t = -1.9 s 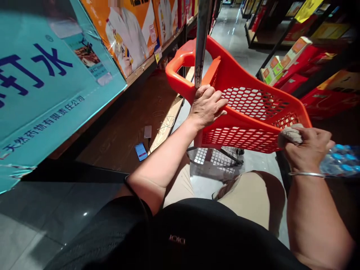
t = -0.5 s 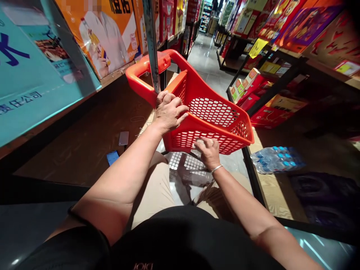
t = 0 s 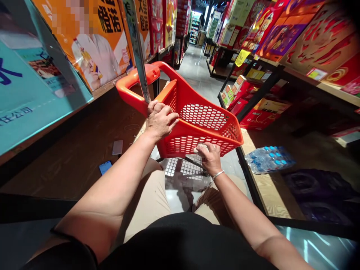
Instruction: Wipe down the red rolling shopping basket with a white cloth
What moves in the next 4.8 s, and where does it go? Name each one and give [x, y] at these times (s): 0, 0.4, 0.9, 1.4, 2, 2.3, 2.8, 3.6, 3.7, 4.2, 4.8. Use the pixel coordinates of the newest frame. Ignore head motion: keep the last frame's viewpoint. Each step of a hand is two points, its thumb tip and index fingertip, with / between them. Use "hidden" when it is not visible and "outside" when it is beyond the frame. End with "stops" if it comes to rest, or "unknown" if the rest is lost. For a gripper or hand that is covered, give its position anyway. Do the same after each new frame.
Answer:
red rolling shopping basket: [187, 122] [187, 121] [185, 122] [188, 122] [191, 128] [195, 127] [201, 116] [183, 109] [182, 109] [179, 108] [177, 109]
white cloth: [200, 150] [199, 130] [221, 139] [230, 142] [231, 155] [237, 151] [239, 133] [198, 124] [202, 127] [206, 129] [196, 131]
left hand: [178, 120]/[179, 118] [174, 122]/[180, 118] [179, 125]/[178, 119] [182, 117]/[179, 111] [177, 124]/[176, 117] [183, 127]/[184, 121] [195, 116]/[195, 109] [192, 123]/[197, 119] [188, 122]/[194, 119] [184, 123]/[191, 118] [184, 124]/[191, 119]
right hand: [203, 152]/[197, 148] [200, 136]/[196, 126] [223, 144]/[219, 135] [229, 145]/[229, 138] [233, 158]/[232, 150] [237, 154]/[238, 146] [239, 136]/[239, 128] [202, 128]/[198, 120] [206, 131]/[201, 123] [205, 133]/[202, 127] [195, 139]/[188, 138]

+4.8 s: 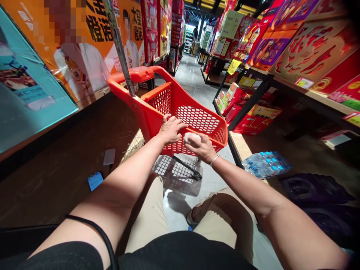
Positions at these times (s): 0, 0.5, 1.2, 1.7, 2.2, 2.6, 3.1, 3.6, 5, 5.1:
red rolling shopping basket: [172, 117] [171, 117] [171, 119] [171, 118] [173, 118] [172, 118] [174, 118] [174, 120] [180, 117] [180, 117]
white cloth: [192, 140] [199, 152] [215, 141] [216, 144] [214, 148] [206, 157] [212, 159] [223, 153] [217, 159] [216, 160]
left hand: [180, 133]/[187, 127] [179, 133]/[186, 128] [181, 134]/[185, 129] [184, 133]/[185, 130] [195, 145]/[203, 134] [198, 142]/[202, 136] [196, 143]/[201, 139] [196, 145]/[201, 142] [195, 137]/[192, 137] [195, 136]/[192, 137]
right hand: [191, 148]/[184, 147] [199, 157]/[193, 157] [211, 145]/[208, 135] [215, 149]/[211, 144] [213, 153]/[209, 149] [211, 161]/[204, 154] [212, 167]/[206, 159] [223, 157]/[220, 150] unknown

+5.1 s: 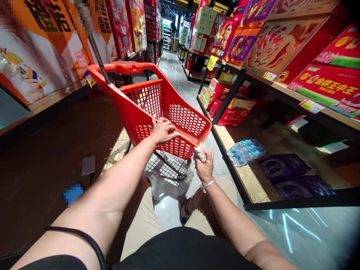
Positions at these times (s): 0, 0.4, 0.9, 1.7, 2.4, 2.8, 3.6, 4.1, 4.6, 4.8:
red rolling shopping basket: [160, 115] [161, 114] [161, 116] [167, 117] [170, 118] [170, 118] [163, 118] stops
white cloth: [200, 153] [186, 162] [196, 147] [199, 149] [193, 146] [176, 149] [186, 144] [169, 149] [178, 151] [179, 157]
left hand: [178, 133]/[175, 133] [178, 130]/[176, 133] [178, 131]/[174, 135] [174, 131]/[171, 132] [170, 140]/[167, 146] [172, 140]/[171, 145] [170, 142]/[167, 148] [166, 139]/[166, 146] [166, 144]/[162, 148] [165, 143]/[161, 148]
right hand: [197, 157]/[199, 151] [190, 169]/[182, 163] [197, 150]/[194, 145] [198, 150]/[197, 146] [197, 144]/[193, 138] [177, 154]/[173, 144] [188, 151]/[182, 138] [168, 155]/[162, 153] [179, 157]/[171, 156] [179, 159]/[173, 159]

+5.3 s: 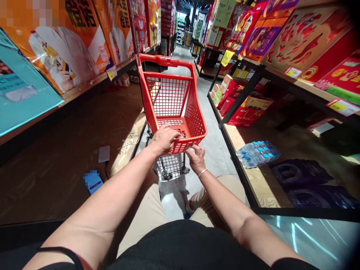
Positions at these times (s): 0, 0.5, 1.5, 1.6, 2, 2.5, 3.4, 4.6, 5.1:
red rolling shopping basket: [172, 112] [171, 112] [170, 111] [169, 111] [172, 114] [173, 114] [187, 116] [193, 116] [192, 115]
white cloth: [191, 151] [196, 136] [200, 145] [208, 135] [195, 135] [193, 134] [189, 131] [179, 155] [181, 152]
left hand: [173, 141]/[178, 139] [175, 147]/[175, 142] [175, 143]/[171, 142] [176, 142]/[171, 143] [172, 143]/[164, 146] [168, 140]/[172, 138] [171, 141]/[175, 135] [171, 132]/[170, 138] [172, 133]/[170, 140]
right hand: [191, 153]/[185, 151] [193, 142]/[188, 134] [195, 146]/[199, 136] [200, 140]/[202, 131] [198, 136]/[191, 136] [196, 138]/[190, 140] [193, 130]/[187, 130] [179, 157]/[173, 158] [185, 155]/[179, 152]

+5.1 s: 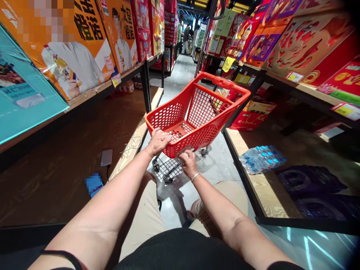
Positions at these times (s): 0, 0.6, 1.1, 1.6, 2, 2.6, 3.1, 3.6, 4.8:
red rolling shopping basket: [192, 120] [192, 121] [192, 120] [190, 120] [188, 121] [189, 123] [191, 122] [196, 123] [208, 134]
white cloth: [182, 157] [186, 152] [200, 141] [193, 144] [197, 127] [209, 118] [191, 135] [186, 137] [226, 132]
left hand: [172, 138]/[170, 145] [175, 140]/[169, 147] [175, 141]/[172, 147] [173, 141]/[169, 147] [173, 142]/[167, 148] [171, 147]/[162, 149] [169, 141]/[174, 136] [166, 133]/[169, 135] [173, 144]/[175, 140]
right hand: [186, 160]/[179, 157] [186, 157]/[186, 148] [198, 146]/[204, 134] [186, 144]/[196, 135] [200, 132]/[194, 122] [210, 122]/[206, 119] [188, 139]/[186, 132] [187, 143]/[181, 139] [227, 139]/[218, 133]

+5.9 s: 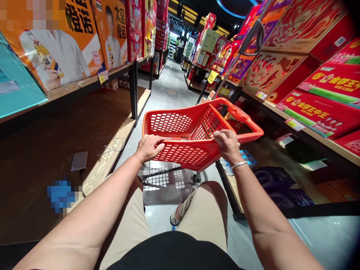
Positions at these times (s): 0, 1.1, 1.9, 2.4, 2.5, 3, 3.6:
red rolling shopping basket: [194, 136] [193, 133] [191, 135] [190, 135] [190, 135] [188, 135] [184, 135]
white cloth: [217, 137] [187, 151] [192, 155] [190, 159] [188, 153] [193, 149] [196, 133]
left hand: [164, 144]/[165, 141] [173, 136]/[173, 140] [163, 142]/[167, 137] [161, 141]/[166, 136] [160, 141]/[165, 136] [159, 142]/[165, 136] [160, 137]/[163, 136]
right hand: [218, 139]/[214, 137] [189, 155]/[183, 152] [191, 158]/[186, 157] [191, 162]/[185, 162] [193, 158]/[186, 157] [174, 140]/[168, 133] [200, 139]/[195, 133]

